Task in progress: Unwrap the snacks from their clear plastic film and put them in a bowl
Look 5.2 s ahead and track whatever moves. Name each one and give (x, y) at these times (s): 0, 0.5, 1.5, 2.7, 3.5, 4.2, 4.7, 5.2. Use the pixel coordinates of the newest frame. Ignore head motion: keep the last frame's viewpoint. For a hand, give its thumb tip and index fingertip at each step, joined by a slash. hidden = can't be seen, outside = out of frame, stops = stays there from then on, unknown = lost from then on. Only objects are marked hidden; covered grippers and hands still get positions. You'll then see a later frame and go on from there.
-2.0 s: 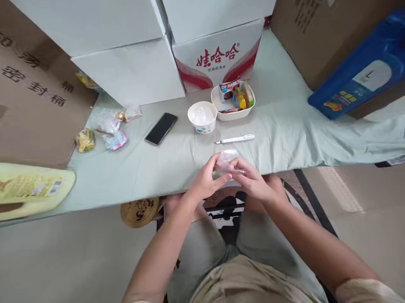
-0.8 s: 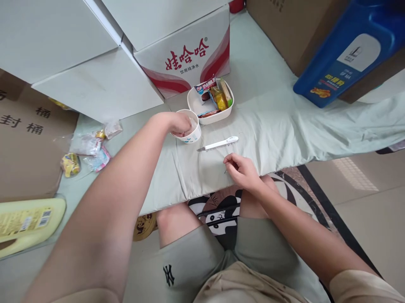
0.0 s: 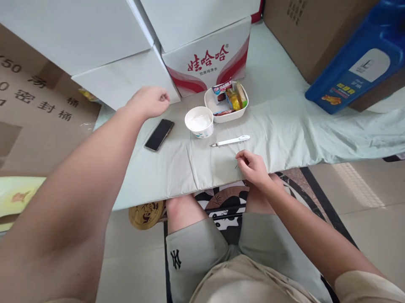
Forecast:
red-brown snack packet: (109, 134) (109, 134) (90, 126) (213, 160) (210, 158) (214, 161) (214, 161) (216, 164)
clear plastic film sheet: (107, 133) (107, 133) (87, 124) (213, 158) (210, 159) (214, 161) (214, 161) (216, 164)
left hand: (163, 103)/(169, 103) (123, 156)/(116, 153) (106, 129)/(93, 120) (208, 178)/(211, 165) (208, 176)/(210, 167) (209, 176)/(211, 168) (209, 177)/(212, 167) (210, 178)/(213, 164)
right hand: (239, 161)/(237, 161) (234, 164)/(233, 164) (233, 164)/(232, 164) (229, 166)/(222, 161) (213, 158)/(213, 150) (217, 156)/(218, 151) (223, 152)/(215, 146) (218, 153)/(212, 153)

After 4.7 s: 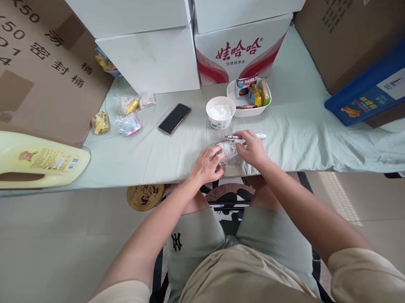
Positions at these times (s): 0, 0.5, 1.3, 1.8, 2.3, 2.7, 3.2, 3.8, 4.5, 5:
red-brown snack packet: (228, 151) (229, 155) (229, 155) (232, 151) (231, 147) (231, 147) (238, 147) (230, 154) (231, 153) (228, 154)
clear plastic film sheet: (228, 151) (229, 155) (229, 155) (234, 151) (231, 147) (232, 147) (238, 146) (220, 152) (221, 164) (214, 170)
white utility knife: (256, 136) (256, 136) (256, 136) (260, 131) (240, 149) (281, 150) (276, 142) stops
left hand: (220, 167)/(225, 157) (221, 168)/(226, 155) (222, 168)/(227, 158) (223, 168)/(229, 158) (224, 167)/(230, 155) (222, 167)/(229, 157) (229, 145)/(230, 148) (197, 153)/(192, 140) (214, 181)/(217, 183) (217, 151)/(216, 155)
right hand: (239, 144)/(231, 137) (233, 144)/(226, 144) (240, 157)/(231, 150) (267, 136)/(264, 136) (245, 153)/(243, 159) (286, 156)/(282, 155) (255, 156)/(247, 147) (263, 143)/(257, 138) (245, 168)/(241, 171) (237, 162)/(225, 149)

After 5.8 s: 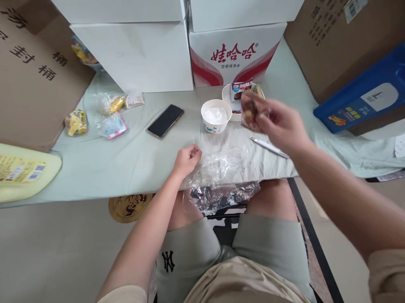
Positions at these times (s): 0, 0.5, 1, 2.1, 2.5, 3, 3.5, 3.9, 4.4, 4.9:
red-brown snack packet: (238, 119) (245, 97) (243, 99) (242, 97) (245, 96) stops
clear plastic film sheet: (223, 177) (221, 176) (223, 173) (226, 172) (223, 169) (223, 169) (222, 170) (218, 173) (204, 162) (217, 168)
left hand: (201, 152)/(200, 156) (200, 154)/(199, 158) (201, 153)/(198, 157) (202, 154)/(199, 158) (201, 155)/(199, 158) (202, 155)/(199, 158) (202, 154)/(199, 159) (203, 153)/(200, 156) (170, 136)/(168, 133) (193, 189)/(196, 193)

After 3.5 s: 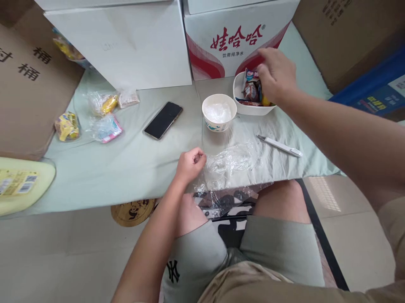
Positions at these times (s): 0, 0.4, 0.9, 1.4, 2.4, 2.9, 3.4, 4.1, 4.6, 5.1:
clear plastic film sheet: (228, 173) (223, 175) (207, 165) (222, 171) (224, 185) (220, 179) (261, 26) (184, 149) (202, 178) (210, 188)
left hand: (205, 156)/(202, 161) (206, 155)/(203, 158) (169, 138)/(167, 134) (197, 196)/(200, 200) (197, 179)/(195, 183) (188, 173)/(187, 176) (158, 51)/(168, 71) (192, 200)/(184, 214) (196, 212)/(186, 223) (210, 214)/(202, 226)
right hand: (256, 76)/(255, 66) (246, 177)/(235, 167) (241, 177)/(233, 161) (252, 169)/(241, 151) (256, 188)/(244, 176) (238, 199)/(226, 193) (361, 19)/(342, 18) (253, 139)/(245, 107) (236, 189)/(228, 184) (222, 190)/(203, 176)

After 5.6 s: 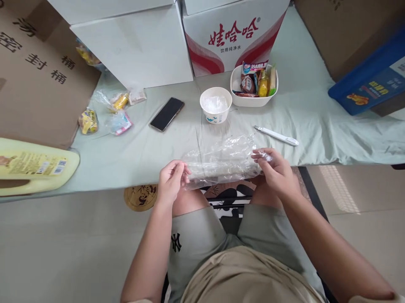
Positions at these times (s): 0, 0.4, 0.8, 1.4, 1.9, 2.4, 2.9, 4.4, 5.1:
clear plastic film sheet: (223, 162) (221, 167) (225, 166) (225, 159) (225, 164) (216, 170) (222, 154) (224, 179) (225, 187)
left hand: (185, 162)/(186, 168) (186, 160)/(186, 166) (191, 156)/(191, 165) (192, 156)/(189, 150) (191, 156)/(193, 150) (204, 158)/(206, 154) (165, 115)/(181, 123) (208, 177)/(199, 156) (217, 175)/(216, 176)
right hand: (257, 157)/(253, 159) (257, 151)/(253, 156) (261, 156)/(259, 166) (259, 151)/(263, 148) (257, 156)/(256, 145) (223, 174)/(213, 146) (221, 158)/(231, 159) (236, 179)/(243, 153) (234, 178)/(235, 176)

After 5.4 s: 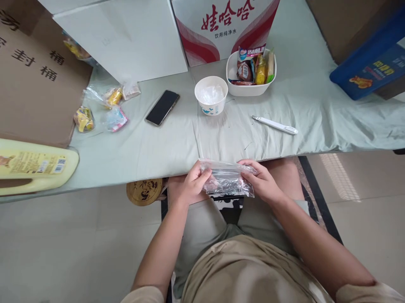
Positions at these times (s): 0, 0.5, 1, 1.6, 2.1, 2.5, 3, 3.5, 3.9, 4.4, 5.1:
clear plastic film sheet: (227, 178) (227, 178) (227, 181) (228, 184) (213, 126) (206, 96) (210, 95) stops
pink and blue snack in clear film: (116, 119) (116, 119) (116, 119) (116, 119) (116, 119) (116, 119) (116, 119) (116, 119) (118, 116) (154, 149) (168, 154)
left hand: (212, 169)/(212, 166) (212, 181)/(211, 172) (236, 195)/(230, 177) (225, 182)/(221, 191) (187, 149)/(184, 157) (188, 149)/(184, 157) (185, 147)/(180, 157) (116, 136)/(82, 123) (121, 124)/(122, 124) (151, 159)/(152, 159) (168, 155)/(158, 136)
right hand: (237, 173)/(236, 169) (236, 176)/(244, 168) (234, 199)/(238, 199) (231, 185)/(234, 174) (211, 89)/(205, 88) (194, 93)/(208, 94) (221, 141)/(223, 144) stops

